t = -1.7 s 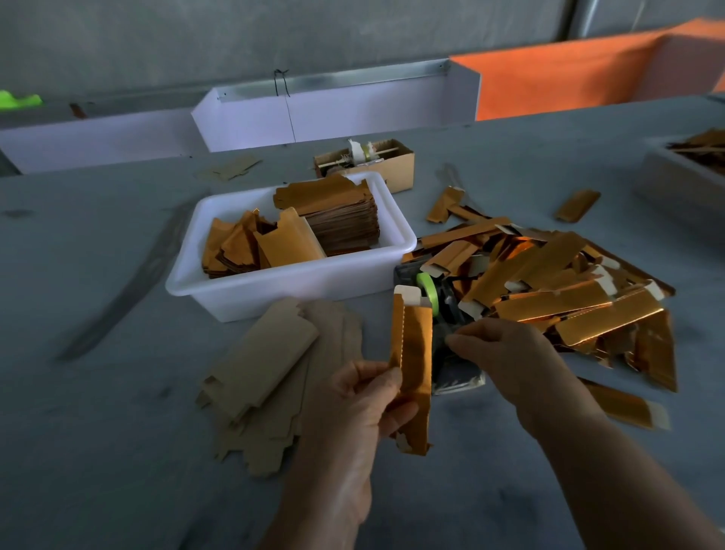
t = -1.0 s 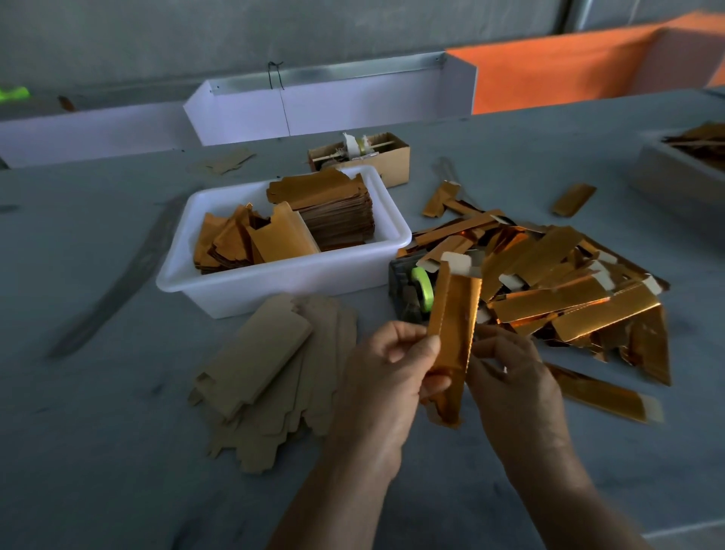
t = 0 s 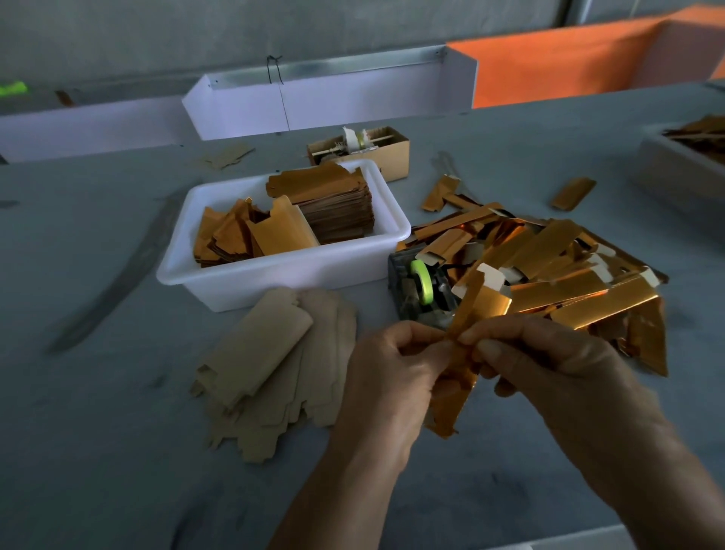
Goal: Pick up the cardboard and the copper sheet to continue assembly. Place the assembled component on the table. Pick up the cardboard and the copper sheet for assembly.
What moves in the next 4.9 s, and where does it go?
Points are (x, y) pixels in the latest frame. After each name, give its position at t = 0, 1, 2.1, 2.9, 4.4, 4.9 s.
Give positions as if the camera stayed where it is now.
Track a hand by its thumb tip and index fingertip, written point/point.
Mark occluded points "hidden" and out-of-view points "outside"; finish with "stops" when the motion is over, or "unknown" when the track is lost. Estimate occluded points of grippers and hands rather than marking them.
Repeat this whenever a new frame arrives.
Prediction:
copper foil cardboard sleeve: (467, 349) (465, 341) (461, 334) (552, 262) stops
copper foil cardboard box blank: (257, 346) (257, 346) (257, 346) (264, 330) (419, 374) (423, 370)
left hand: (458, 337)/(465, 343) (453, 337)/(468, 357) (395, 356)/(405, 361) (262, 343)/(266, 352) (430, 365)/(410, 340) (434, 352)/(442, 377)
right hand: (478, 353)/(463, 348) (450, 344)/(470, 326) (466, 340)/(443, 322) (549, 267)/(537, 257) (441, 381)/(437, 378) (434, 371)/(431, 366)

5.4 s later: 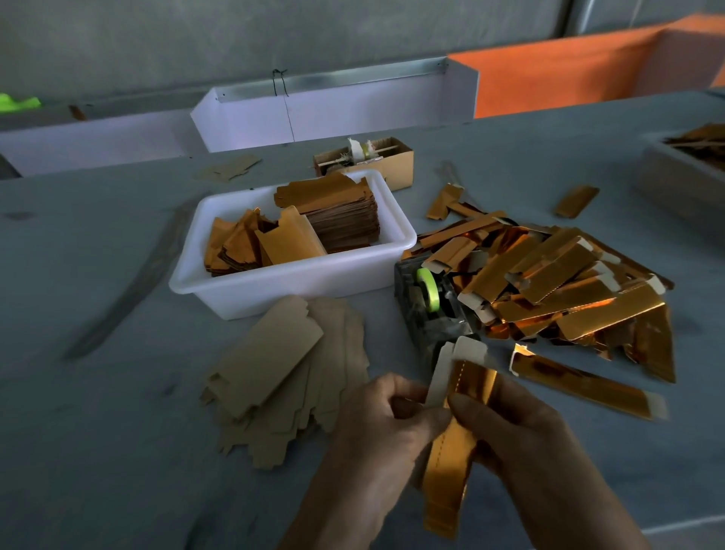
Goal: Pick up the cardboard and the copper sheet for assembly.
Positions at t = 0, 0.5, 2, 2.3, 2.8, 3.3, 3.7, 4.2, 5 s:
copper foil cardboard box blank: (455, 433) (463, 389) (402, 343) (442, 338) (455, 344) (471, 368) (475, 380) (476, 379) (452, 334)
left hand: (452, 397)/(447, 391) (448, 455)/(436, 412) (388, 330)/(398, 343) (431, 320)/(435, 336) (446, 326)/(445, 328) (458, 335)/(468, 346) (472, 348)/(486, 354) (474, 356)/(487, 370) (443, 346)/(448, 351)
right hand: (449, 404)/(442, 387) (436, 396)/(438, 392) (458, 325)/(456, 334) (455, 341)/(461, 352) (457, 349)/(465, 349) (488, 365)/(468, 359) (478, 364)/(484, 336) (461, 364)/(479, 345) (450, 367)/(457, 341)

